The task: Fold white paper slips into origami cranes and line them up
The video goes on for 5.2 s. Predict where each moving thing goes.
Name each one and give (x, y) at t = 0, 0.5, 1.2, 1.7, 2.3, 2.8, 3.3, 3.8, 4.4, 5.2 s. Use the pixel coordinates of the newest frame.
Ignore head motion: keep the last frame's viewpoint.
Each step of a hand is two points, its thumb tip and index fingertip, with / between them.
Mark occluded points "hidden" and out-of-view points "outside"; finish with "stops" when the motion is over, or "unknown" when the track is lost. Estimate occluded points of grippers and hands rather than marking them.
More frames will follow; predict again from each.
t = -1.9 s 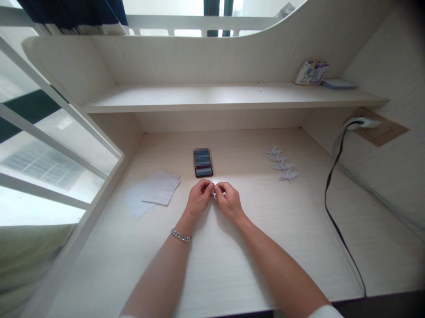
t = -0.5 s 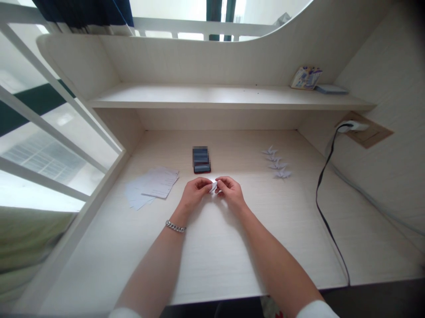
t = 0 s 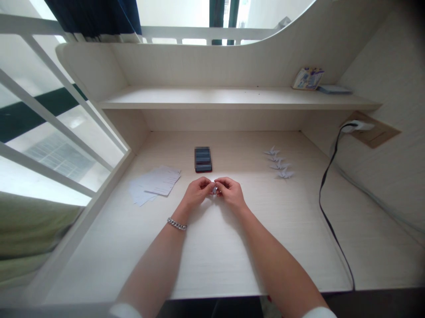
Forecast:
white origami crane: (215, 188) (215, 185) (214, 186) (212, 190) (209, 193) (211, 203) (211, 202) (211, 196) stops
left hand: (215, 186)/(214, 188) (211, 182)/(211, 185) (210, 184)/(210, 181) (211, 188)/(211, 183) (207, 190)/(207, 195) (210, 201)/(209, 205) (211, 200)/(210, 206) (208, 196)/(209, 200) (206, 194)/(207, 200) (209, 195)/(208, 201)
right hand: (216, 184)/(214, 183) (221, 181)/(219, 180) (220, 184)/(218, 182) (215, 190)/(215, 192) (210, 190)/(213, 190) (212, 200)/(214, 208) (212, 199)/(215, 207) (215, 195)/(215, 200) (216, 192)/(214, 198) (212, 194)/(213, 201)

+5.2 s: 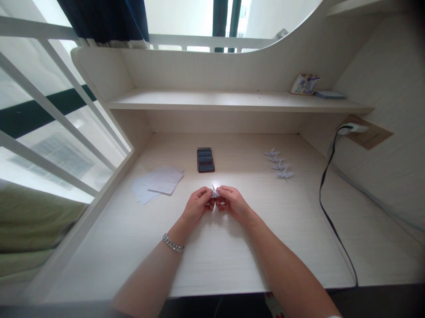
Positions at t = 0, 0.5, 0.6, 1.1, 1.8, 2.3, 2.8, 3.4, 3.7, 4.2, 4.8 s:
white origami crane: (214, 193) (215, 191) (215, 191) (215, 192) (214, 191) (215, 188) (217, 187) stops
left hand: (214, 191)/(213, 197) (212, 190)/(213, 197) (212, 190)/(213, 197) (212, 191)/(212, 199) (210, 190)/(210, 196) (212, 189)/(211, 195) (208, 188)/(207, 194) (200, 183)/(202, 192) (207, 188)/(206, 192) (207, 189)/(207, 192) (211, 189)/(210, 193)
right hand: (217, 190)/(218, 197) (219, 190)/(218, 195) (220, 190)/(218, 195) (220, 190)/(219, 195) (225, 185)/(223, 193) (221, 186)/(219, 193) (223, 184)/(222, 189) (226, 184)/(227, 188) (224, 184)/(225, 190) (227, 182)/(224, 189) (231, 179)/(228, 188)

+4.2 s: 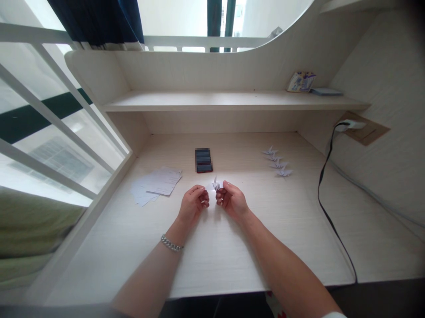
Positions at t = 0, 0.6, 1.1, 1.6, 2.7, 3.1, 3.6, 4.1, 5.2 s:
white origami crane: (215, 185) (216, 186) (213, 185) (216, 184) (273, 182) (288, 183) stops
left hand: (205, 189)/(204, 193) (208, 190)/(208, 193) (208, 188)/(208, 192) (211, 190)/(211, 193) (212, 192)/(211, 195) stops
right hand: (224, 182)/(222, 189) (228, 178)/(226, 188) (214, 190)/(217, 185) (221, 185)/(219, 186) (273, 181)/(275, 182) (292, 184)/(292, 184) (290, 183)/(291, 182) (289, 183)/(290, 182) (291, 187)/(292, 185)

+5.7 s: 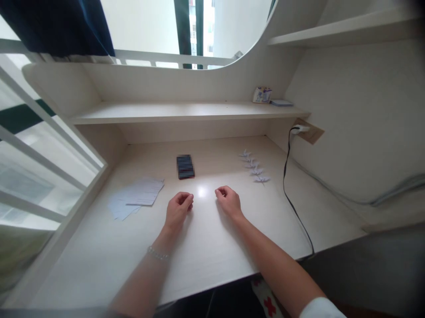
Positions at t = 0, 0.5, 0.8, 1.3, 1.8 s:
white paper slip: (145, 193) (145, 193) (145, 193) (147, 193) (175, 194)
left hand: (193, 196)/(192, 198) (170, 195)/(169, 195) (145, 196)/(138, 194) (143, 194)/(134, 194) (169, 195)/(172, 200)

